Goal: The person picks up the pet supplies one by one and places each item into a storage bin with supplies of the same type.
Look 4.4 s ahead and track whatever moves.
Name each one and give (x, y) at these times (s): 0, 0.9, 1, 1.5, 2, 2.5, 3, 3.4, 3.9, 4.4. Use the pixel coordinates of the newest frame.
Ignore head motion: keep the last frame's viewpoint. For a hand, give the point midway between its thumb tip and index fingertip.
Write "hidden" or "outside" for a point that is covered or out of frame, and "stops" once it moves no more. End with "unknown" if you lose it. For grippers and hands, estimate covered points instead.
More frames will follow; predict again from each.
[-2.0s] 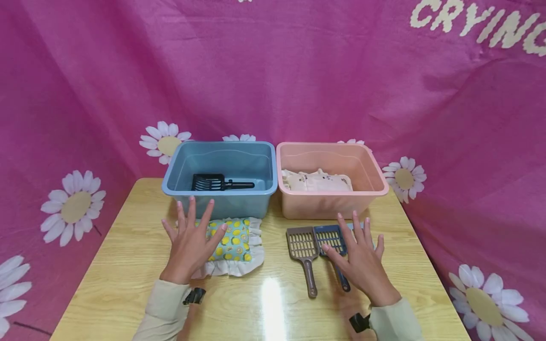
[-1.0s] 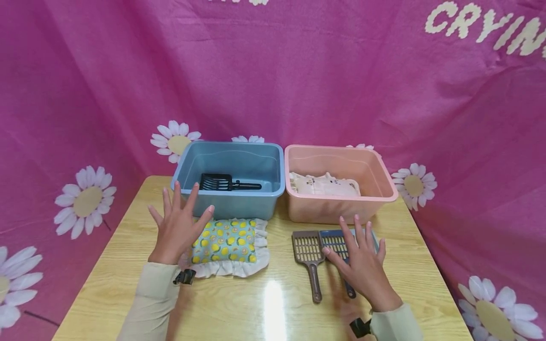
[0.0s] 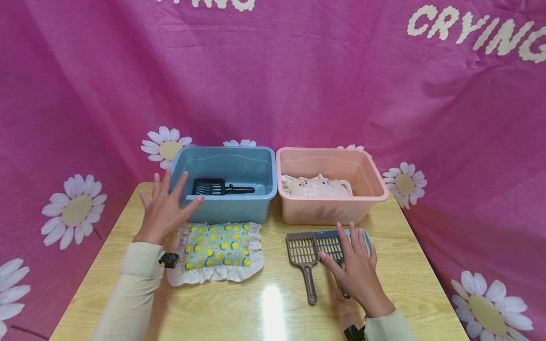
right hand: (330, 235) (334, 242) (333, 242) (327, 246) (320, 249) (317, 255) (316, 262) (316, 266) (312, 271) (312, 271)

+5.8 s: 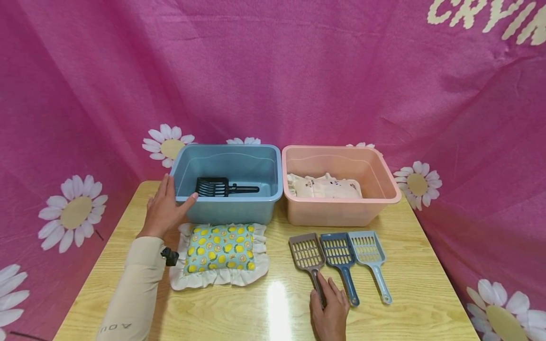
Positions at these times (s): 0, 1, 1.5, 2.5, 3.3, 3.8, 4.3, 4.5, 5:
brown litter scoop: (310, 263) (310, 265) (312, 264) (310, 261) (317, 248) (318, 241) (313, 230) (310, 226) (300, 217)
right hand: (318, 276) (322, 275) (324, 275) (322, 273) (328, 263) (331, 257) (328, 247) (326, 242) (317, 231)

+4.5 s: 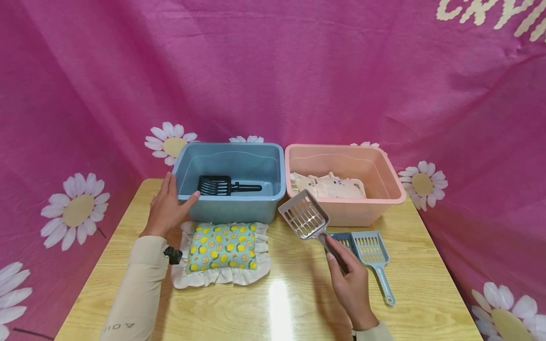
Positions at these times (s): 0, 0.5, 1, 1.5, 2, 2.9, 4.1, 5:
brown litter scoop: (313, 226) (303, 218) (293, 211) (286, 207) (276, 199) (258, 182) (227, 175) (223, 183)
right hand: (329, 243) (320, 232) (311, 223) (304, 217) (294, 206) (278, 188) (246, 176) (240, 180)

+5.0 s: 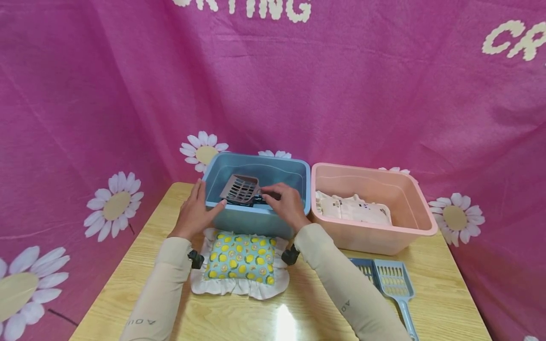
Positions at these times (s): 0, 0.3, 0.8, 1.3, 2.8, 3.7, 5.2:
right hand: (266, 192) (266, 193) (266, 196) (265, 199) (267, 196) (270, 194) (285, 205)

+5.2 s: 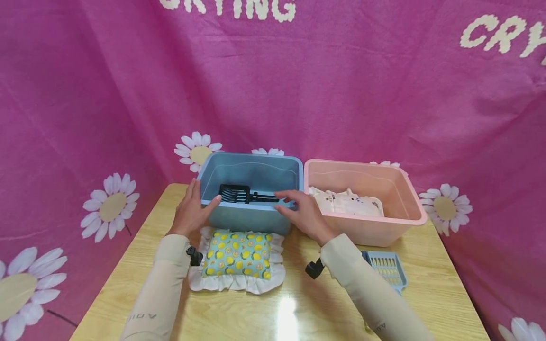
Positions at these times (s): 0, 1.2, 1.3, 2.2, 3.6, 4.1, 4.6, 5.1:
dark blue litter scoop: (364, 256) (364, 256) (364, 256) (364, 256) (364, 256) (364, 256) (369, 282) (367, 281)
right hand: (278, 200) (323, 229) (327, 232) (358, 258) (368, 285) stops

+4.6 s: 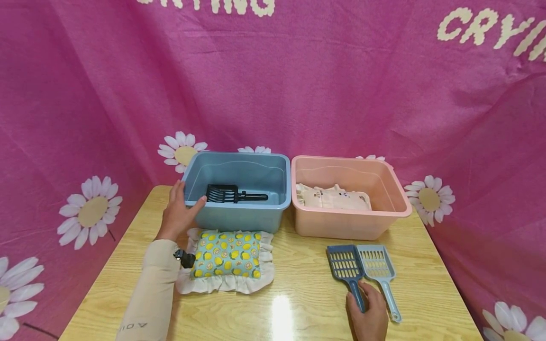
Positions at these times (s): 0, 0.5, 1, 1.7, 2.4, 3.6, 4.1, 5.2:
dark blue litter scoop: (348, 274) (347, 273) (348, 273) (347, 273) (350, 273) (341, 269) (333, 262) (328, 251)
right hand: (355, 283) (356, 283) (356, 283) (357, 282) (360, 282) (355, 282) (350, 277) (350, 267)

